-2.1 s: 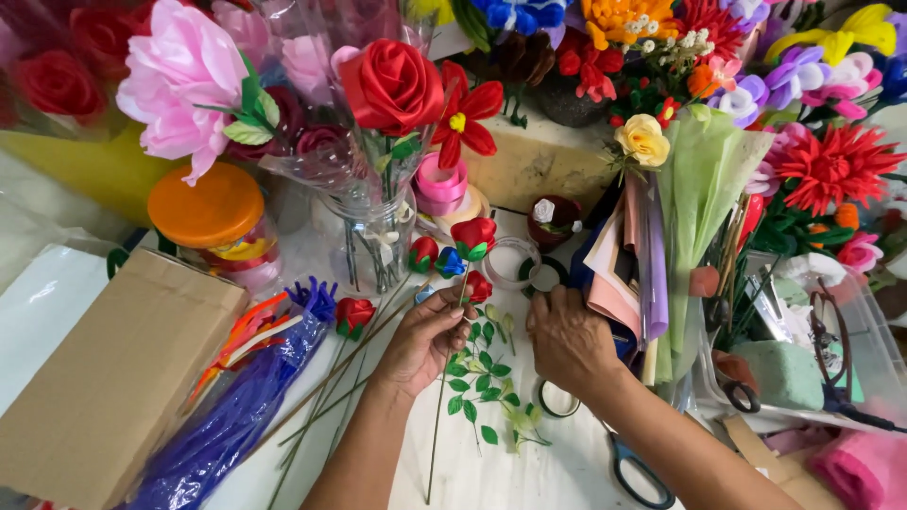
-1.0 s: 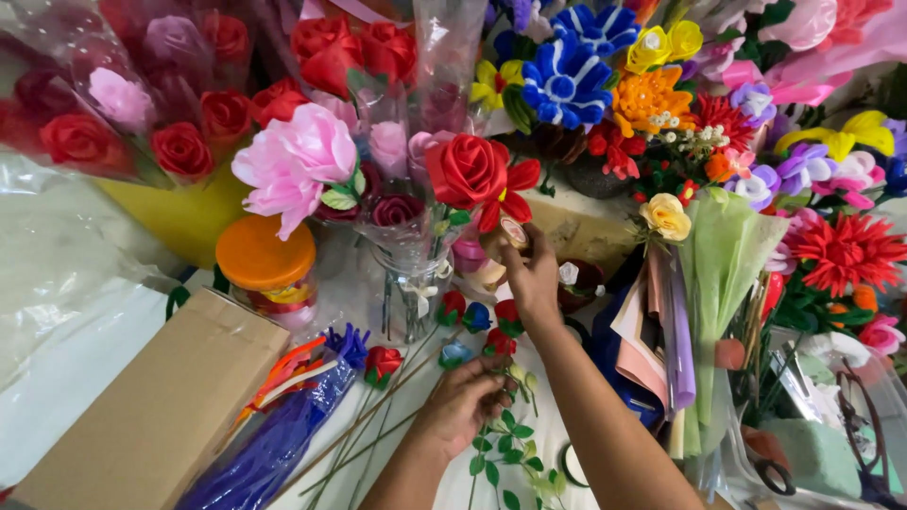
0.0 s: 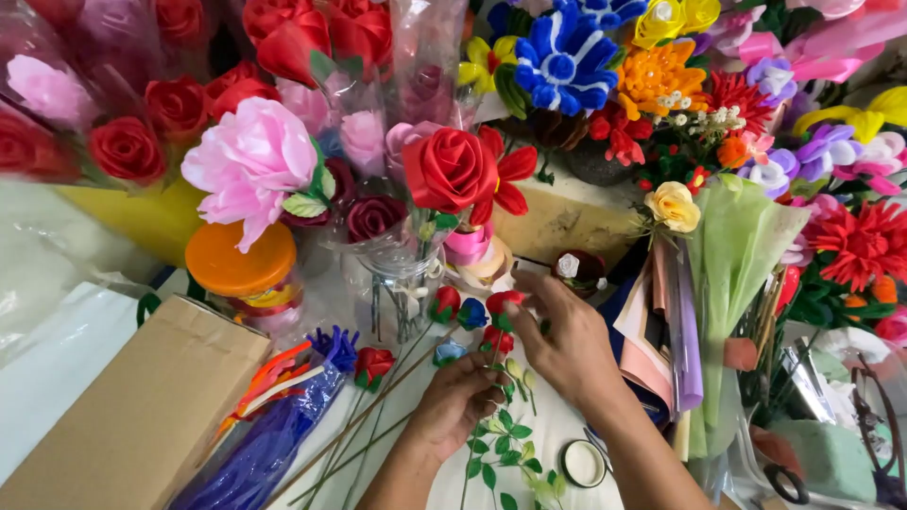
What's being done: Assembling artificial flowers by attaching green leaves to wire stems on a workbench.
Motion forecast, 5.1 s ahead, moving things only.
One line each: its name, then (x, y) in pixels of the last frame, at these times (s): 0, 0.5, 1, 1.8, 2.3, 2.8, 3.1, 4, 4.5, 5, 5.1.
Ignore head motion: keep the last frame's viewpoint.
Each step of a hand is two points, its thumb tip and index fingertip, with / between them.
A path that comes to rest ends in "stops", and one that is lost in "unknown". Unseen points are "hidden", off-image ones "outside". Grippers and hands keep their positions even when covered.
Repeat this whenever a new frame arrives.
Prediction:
red rosebud on a wire stem: (505, 310) (523, 324) (509, 334) (585, 315) (593, 311) (596, 310) (590, 313) (573, 315) (537, 319) stops
pale and dark green leaf sprig: hidden hidden hidden (524, 439) (524, 439) (524, 439) (524, 439) (518, 407) stops
left hand: (498, 373)/(503, 361) (524, 396)/(527, 381) (533, 397)/(535, 384) unknown
right hand: (508, 304)/(509, 279) (543, 427)/(536, 404) (546, 439)/(526, 414) (588, 424)/(576, 399) (594, 423)/(583, 396) (597, 422)/(587, 396) (589, 421)/(581, 398) (586, 421)/(578, 395) (577, 432)/(573, 387) (576, 434)/(571, 399) (577, 433)/(569, 403)

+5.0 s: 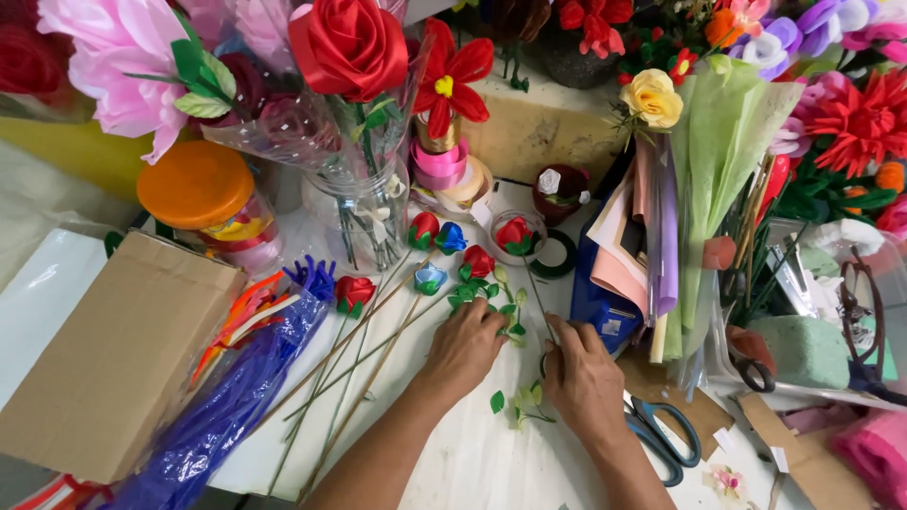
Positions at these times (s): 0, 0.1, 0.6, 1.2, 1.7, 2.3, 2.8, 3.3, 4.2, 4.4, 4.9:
pale and dark green leaf sprig: (510, 324) (509, 324) (519, 325) (524, 344) (530, 351) (540, 353) (548, 365) (540, 395) (509, 405) stops
green leaf sprig: hidden hidden hidden (500, 358) (500, 358) (509, 358) (504, 354) (506, 354) (501, 345) (498, 342) (490, 335)
left hand: (503, 340)/(503, 320) (499, 336)/(500, 322) (500, 327)/(508, 327) (507, 338)/(513, 341) (486, 317)/(496, 308) (529, 377)/(516, 356) (489, 335)/(491, 306) (499, 367)/(506, 336) (494, 352)/(493, 342) (493, 353)/(493, 335) (485, 350)/(484, 320)
right hand: (555, 347)/(551, 315) (555, 345)/(547, 317) (547, 348)/(542, 313) (540, 350)/(537, 344) (549, 348)/(545, 352) (557, 345)/(552, 353) (562, 360)/(556, 365) (560, 392)/(549, 397) (521, 357)/(519, 353) (522, 357)/(514, 342) (528, 355)/(522, 347)

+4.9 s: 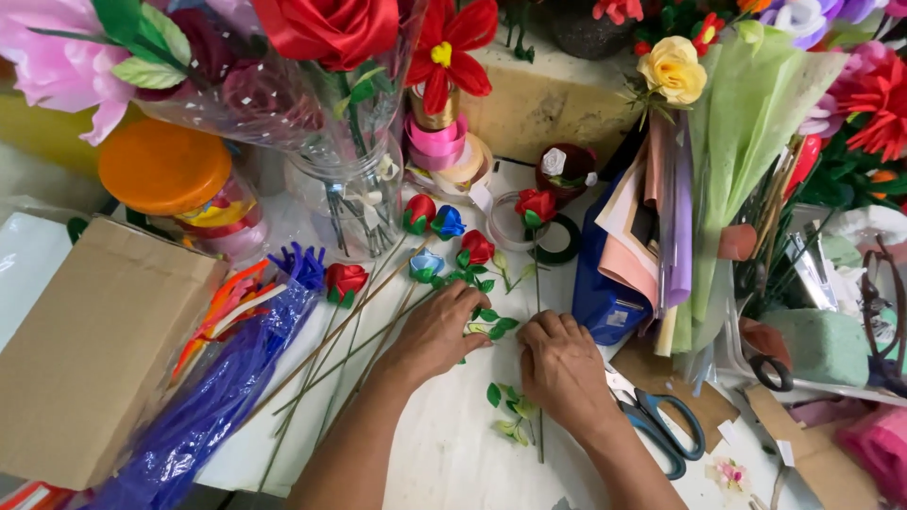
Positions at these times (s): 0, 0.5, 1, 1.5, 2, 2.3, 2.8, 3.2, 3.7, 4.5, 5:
small dark green leaf: hidden hidden (495, 318) (513, 312) (498, 330) (498, 301) (504, 303) (508, 302) (532, 295) (464, 264) (443, 250)
green leaf sprig: (490, 326) (487, 328) (485, 329) hidden hidden hidden hidden hidden (475, 344) stops
left hand: (485, 342)/(485, 310) (476, 336)/(478, 325) (476, 340)/(478, 317) (491, 313)/(500, 334) (508, 325)/(509, 339) (501, 313)/(497, 327) (517, 318)/(505, 326) (517, 317)/(513, 330) (489, 302)/(484, 283) (475, 283)/(477, 292) (447, 264)/(454, 267)
right hand: (530, 348)/(524, 339) (509, 337)/(515, 334) (517, 334)/(523, 335) (533, 323)/(533, 329) (529, 332)/(523, 335) (547, 325)/(539, 332) (534, 328)/(534, 332) (529, 330)/(531, 339) (538, 321)/(542, 329) (529, 318)/(531, 313) (462, 330)/(481, 327)

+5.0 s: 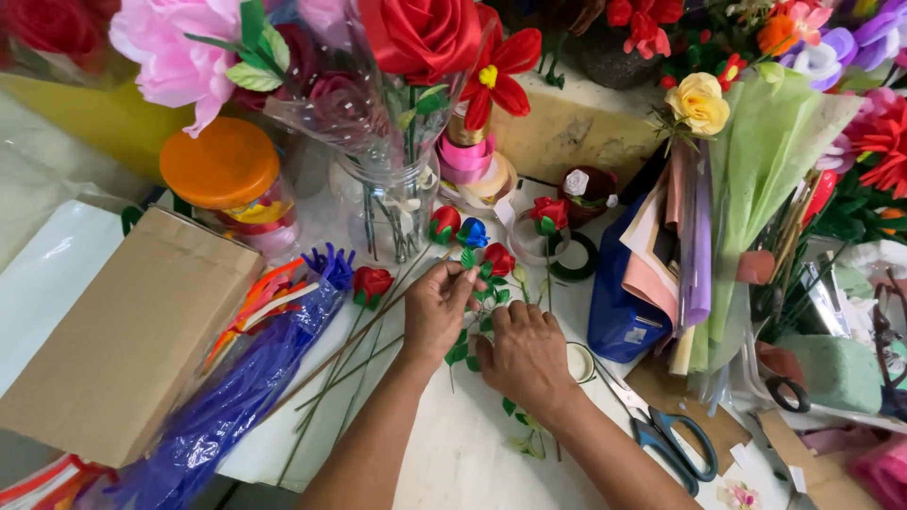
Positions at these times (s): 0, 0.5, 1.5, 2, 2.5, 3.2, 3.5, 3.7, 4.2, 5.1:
small dark green leaf: (469, 258) (487, 269) (518, 295) (519, 306) (523, 306) (509, 294) (507, 292) (501, 286) (502, 285) hidden
small pale green leaf: hidden (514, 330) (536, 305) (532, 306) (531, 308) (523, 297) (521, 295) hidden hidden hidden
left hand: (472, 272)/(478, 275) (490, 285)/(493, 285) (527, 318)/(527, 316) (535, 322)/(534, 321) (531, 318)/(532, 321) (521, 312)/(513, 336) (520, 309)/(523, 316) (517, 303)/(517, 311) (516, 304)/(516, 314) (518, 311)/(521, 321)
right hand: (480, 338)/(499, 336) (525, 326)/(521, 328) (544, 298)/(538, 307) (538, 299)/(531, 309) (540, 300)/(534, 309) (523, 319)/(509, 336) (524, 320)/(525, 329) (518, 322)/(519, 323) (519, 324)/(518, 331) (519, 327)/(518, 347)

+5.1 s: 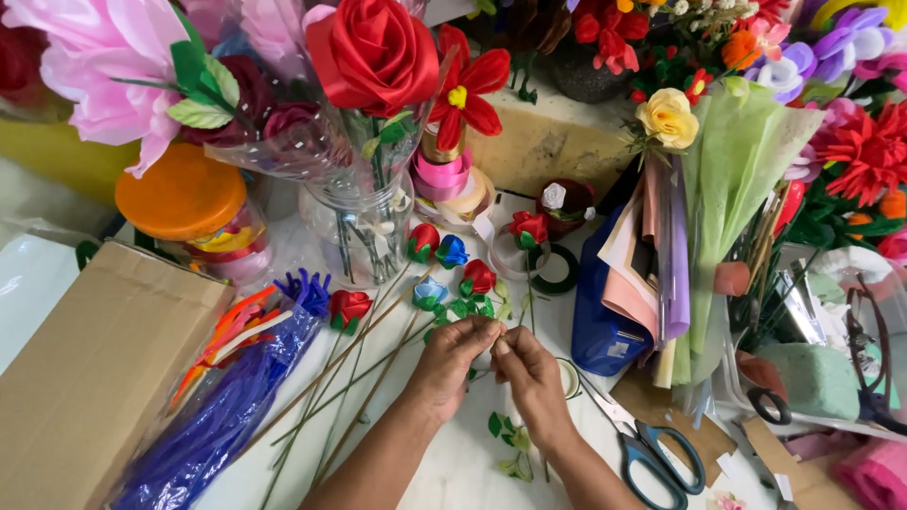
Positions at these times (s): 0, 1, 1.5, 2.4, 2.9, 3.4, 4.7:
small dark green leaf: hidden (523, 338) (530, 359) (532, 353) (511, 330) (531, 323) (576, 305)
small pale green leaf: hidden (540, 347) hidden hidden (529, 334) (551, 326) (594, 314)
small pale green leaf: (502, 289) (502, 289) (502, 289) (502, 289) (502, 289) (502, 289) (519, 304)
left hand: (500, 327)/(504, 337) (529, 357)/(532, 369) (535, 371)/(535, 381) (530, 364)/(521, 368) (525, 347)/(525, 362) (522, 341)/(527, 323) (512, 305)/(514, 303)
right hand: (501, 344)/(502, 364) (535, 349)/(535, 358) (536, 349)/(543, 364) (545, 354)/(546, 368) (527, 360)/(521, 369) (546, 350)/(545, 360) (582, 339)/(580, 350)

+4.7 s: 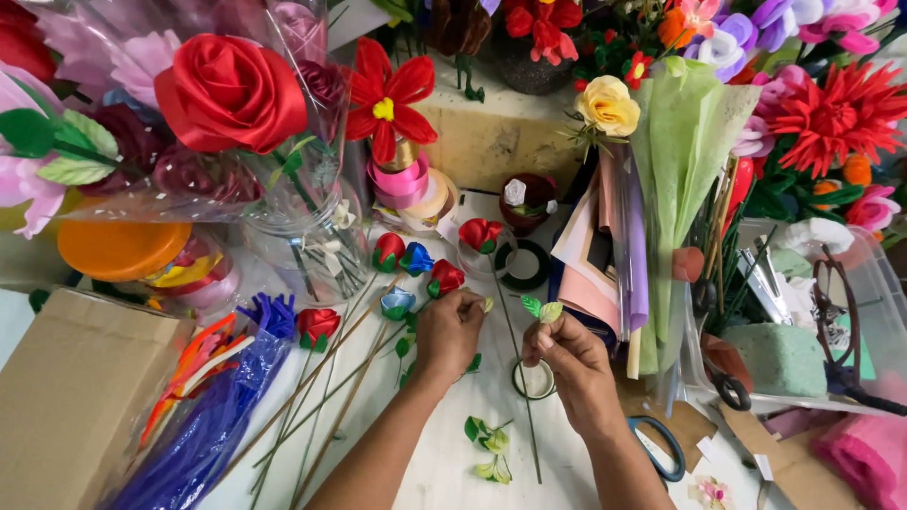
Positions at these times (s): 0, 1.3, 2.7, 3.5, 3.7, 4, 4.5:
small dark green leaf: (531, 305) (507, 303) (497, 310) (494, 317) (487, 326) (489, 324) (508, 310)
small pale green leaf: (550, 312) (522, 310) (514, 316) (512, 319) (504, 327) (508, 325) (526, 314)
small pale green leaf: (486, 305) hidden (478, 319) (477, 315) (482, 335) (483, 338) (491, 328)
left hand: (480, 306)/(483, 304) (475, 335)/(479, 329) (484, 332)/(482, 326) (482, 333)/(491, 332) (474, 323)/(482, 337) (481, 335)/(486, 323) (497, 345)/(495, 331)
right hand: (540, 338)/(539, 349) (515, 333)/(513, 340) (504, 339)/(503, 347) (509, 344)/(509, 355) (505, 345)/(510, 361) (508, 347)/(512, 360) (518, 338)/(516, 349)

